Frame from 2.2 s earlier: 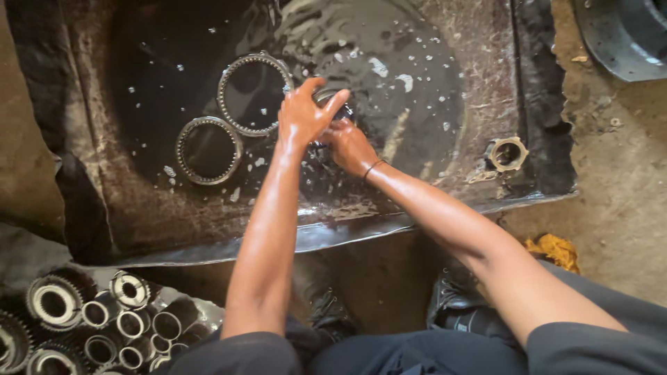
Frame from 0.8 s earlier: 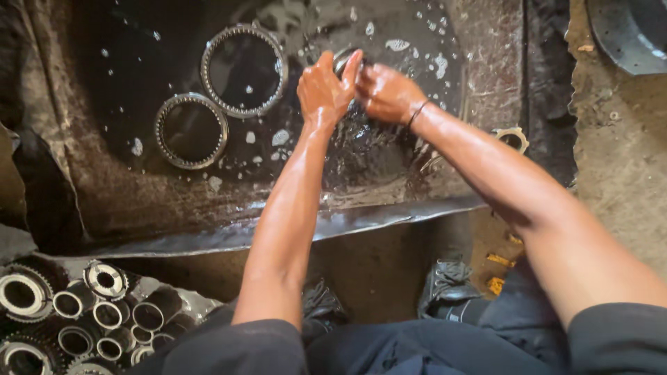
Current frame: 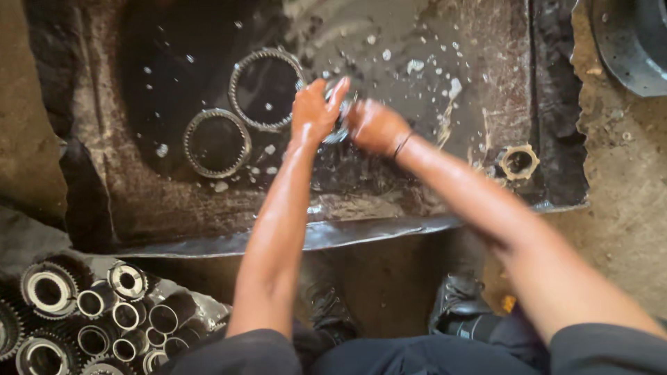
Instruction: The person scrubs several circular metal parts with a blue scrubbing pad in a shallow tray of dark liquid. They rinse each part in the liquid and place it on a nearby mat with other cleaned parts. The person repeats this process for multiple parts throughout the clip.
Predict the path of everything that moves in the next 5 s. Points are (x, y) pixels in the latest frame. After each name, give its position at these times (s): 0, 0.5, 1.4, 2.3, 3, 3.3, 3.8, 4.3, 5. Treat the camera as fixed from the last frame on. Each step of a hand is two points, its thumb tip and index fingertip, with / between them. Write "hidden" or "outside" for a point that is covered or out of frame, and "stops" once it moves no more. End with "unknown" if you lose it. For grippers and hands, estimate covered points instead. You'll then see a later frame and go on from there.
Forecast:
small toothed metal ring: (333, 112) (360, 89) (339, 103) (337, 111) (327, 113) (340, 120) (344, 113) (327, 109) (331, 107)
blue scrubbing pad: (348, 115) (370, 94) (414, 52) (391, 77) (297, 92) (301, 64) (352, 81) (383, 92) (355, 99)
left hand: (348, 77)/(327, 89) (364, 73)/(345, 85) (326, 80)/(325, 100) (329, 81)/(323, 93) (322, 87)/(336, 93) (335, 81)/(349, 89) (343, 85)/(321, 77) (302, 80)/(318, 92) (308, 82)/(322, 84)
right hand: (349, 129)/(350, 122) (357, 130)/(343, 116) (419, 68)/(423, 47) (385, 79)/(404, 46) (283, 101)/(266, 91) (300, 68)/(299, 70) (354, 98)/(354, 102) (385, 111)/(379, 83) (359, 113)/(348, 99)

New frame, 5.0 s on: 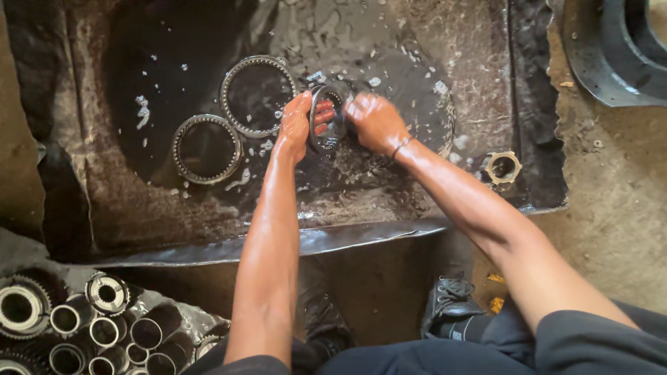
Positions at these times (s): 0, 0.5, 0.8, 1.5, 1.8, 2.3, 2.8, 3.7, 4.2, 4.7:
small toothed metal ring: (328, 118) (329, 120) (329, 117) (332, 116) (325, 118) (325, 133) (327, 121) (332, 125) (335, 117) (333, 117)
blue scrubbing pad: (352, 111) (334, 114) (338, 136) (376, 78) (348, 112) (283, 84) (321, 63) (363, 80) (382, 87) (378, 75)
left hand: (306, 93)/(319, 95) (313, 91)/(322, 109) (314, 92)/(323, 108) (307, 89)/(322, 97) (303, 95)/(316, 98) (323, 100)/(337, 102) (328, 95)/(337, 100) (317, 92)/(322, 107) (314, 92)/(318, 97) (312, 90)/(319, 104)
right hand: (356, 125)/(345, 111) (349, 122)/(349, 107) (339, 143)/(343, 141) (387, 88)/(401, 69) (350, 107)/(343, 108) (276, 91)/(282, 85) (312, 57)/(325, 49) (340, 116)/(354, 110) (370, 102)/(382, 67) (372, 95)/(386, 64)

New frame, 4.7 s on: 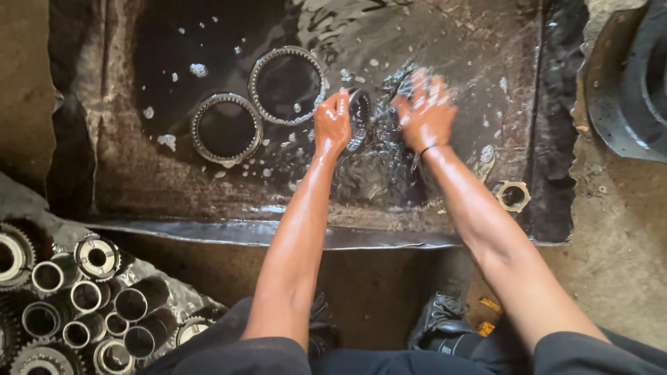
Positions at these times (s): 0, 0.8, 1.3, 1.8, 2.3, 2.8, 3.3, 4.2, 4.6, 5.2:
small toothed metal ring: (357, 119) (354, 125) (356, 134) (372, 127) (390, 121) (411, 113) (394, 115) (347, 112) stops
blue scrubbing pad: (406, 85) (336, 80) (350, 75) (364, 82) (372, 81) (430, 80) (410, 73) (414, 93) (419, 79) (413, 91)
left hand: (343, 89)/(345, 103) (365, 101)/(372, 101) (364, 95)/(375, 113) (348, 96)/(374, 95) (364, 95)/(371, 118) (381, 94)/(410, 121) (391, 115)/(380, 113) (324, 80)/(343, 106) (330, 81)/(346, 99) (330, 83)/(346, 105)
right hand: (397, 103)/(416, 77) (343, 95)/(317, 90) (343, 76)/(344, 85) (365, 89)/(370, 79) (382, 71)/(379, 71) (440, 74)/(422, 82) (423, 68)/(409, 79) (398, 121)/(396, 91) (408, 95)/(433, 73) (392, 121)/(403, 92)

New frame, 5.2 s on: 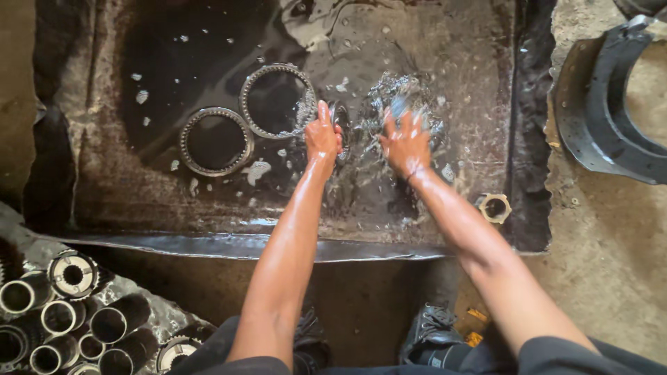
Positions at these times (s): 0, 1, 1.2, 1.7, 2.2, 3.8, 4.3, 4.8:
small toothed metal ring: (340, 131) (350, 133) (351, 130) (356, 121) (362, 110) (17, 263) outside outside
blue scrubbing pad: (400, 108) (322, 75) (336, 74) (386, 122) (399, 142) hidden hidden (377, 160)
left hand: (321, 100)/(336, 121) (349, 116)/(355, 117) (352, 115)/(352, 121) (342, 127)/(337, 119) (344, 88)/(342, 96) outside outside outside
right hand: (381, 137)/(390, 110) (312, 78)/(335, 69) (322, 76)/(340, 68) (382, 133)/(400, 102) (385, 111)/(384, 116) unknown

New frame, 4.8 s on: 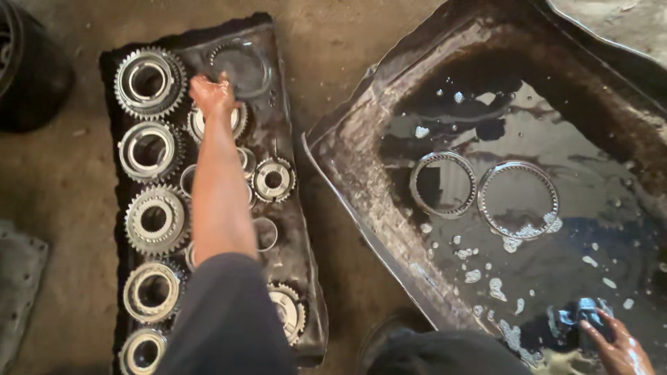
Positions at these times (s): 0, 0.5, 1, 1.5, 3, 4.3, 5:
large toothed metal ring: (518, 200) (518, 200) (518, 200) (548, 213) (590, 272) (583, 267) (569, 256)
blue scrubbing pad: (586, 315) (585, 298) (640, 315) (633, 321) (636, 295) (652, 291) (635, 290)
left hand: (229, 77)/(215, 80) (259, 64)/(251, 69) (503, 228)/(515, 207) (592, 201)/(572, 200) (617, 265)/(593, 270) (598, 247)/(566, 266) (579, 226)/(557, 253)
right hand: (575, 318)/(592, 300) (570, 303)/(595, 290) (621, 317)/(662, 320) (627, 320)/outside (655, 285)/(636, 286) (665, 281)/(647, 287) (654, 287)/(635, 280)

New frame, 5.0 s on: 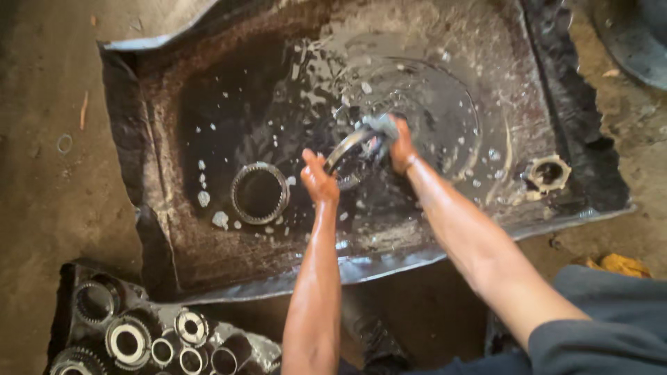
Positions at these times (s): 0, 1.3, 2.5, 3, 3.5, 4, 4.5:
large toothed metal ring: (351, 152) (359, 155) (356, 151) (362, 153) (365, 152) (368, 143) (361, 131)
blue scrubbing pad: (381, 128) (384, 125) (386, 152) (315, 120) (331, 96) (356, 117) (364, 109)
left hand: (307, 151)/(329, 171) (312, 156)/(331, 178) (325, 138)/(342, 158) (349, 127)/(367, 130) (354, 126)/(370, 134) (352, 128)/(371, 134) (343, 131)/(358, 141)
right hand: (383, 115)/(376, 124) (387, 112)/(385, 122) (379, 143)/(373, 145) (308, 129)/(315, 116) (323, 101)/(343, 98) (361, 128)/(360, 114) (374, 120)/(362, 99)

